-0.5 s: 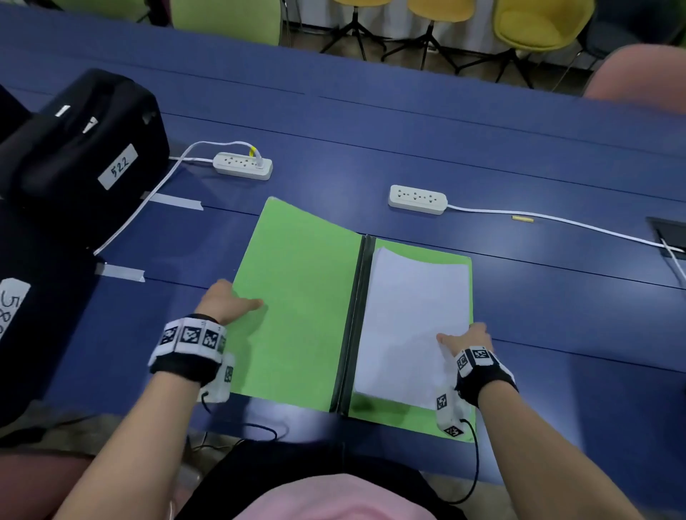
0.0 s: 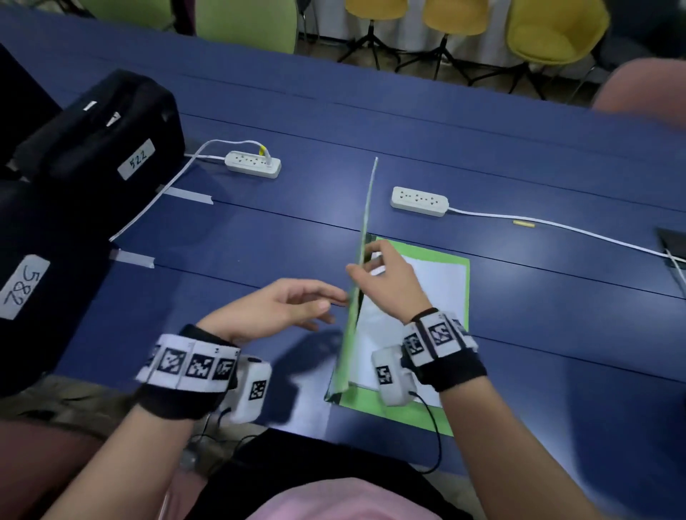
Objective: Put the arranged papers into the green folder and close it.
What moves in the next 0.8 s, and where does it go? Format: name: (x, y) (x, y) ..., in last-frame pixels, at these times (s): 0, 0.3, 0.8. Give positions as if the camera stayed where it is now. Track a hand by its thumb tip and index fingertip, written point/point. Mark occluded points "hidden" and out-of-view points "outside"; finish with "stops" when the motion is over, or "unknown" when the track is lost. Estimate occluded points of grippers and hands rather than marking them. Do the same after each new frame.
green folder: (370, 316) (411, 323) (404, 325)
left hand: (327, 303)/(346, 297) (338, 316)/(338, 314) (359, 323)/(346, 319)
right hand: (349, 264)/(361, 253) (467, 326)/(475, 315) (453, 350)/(454, 353)

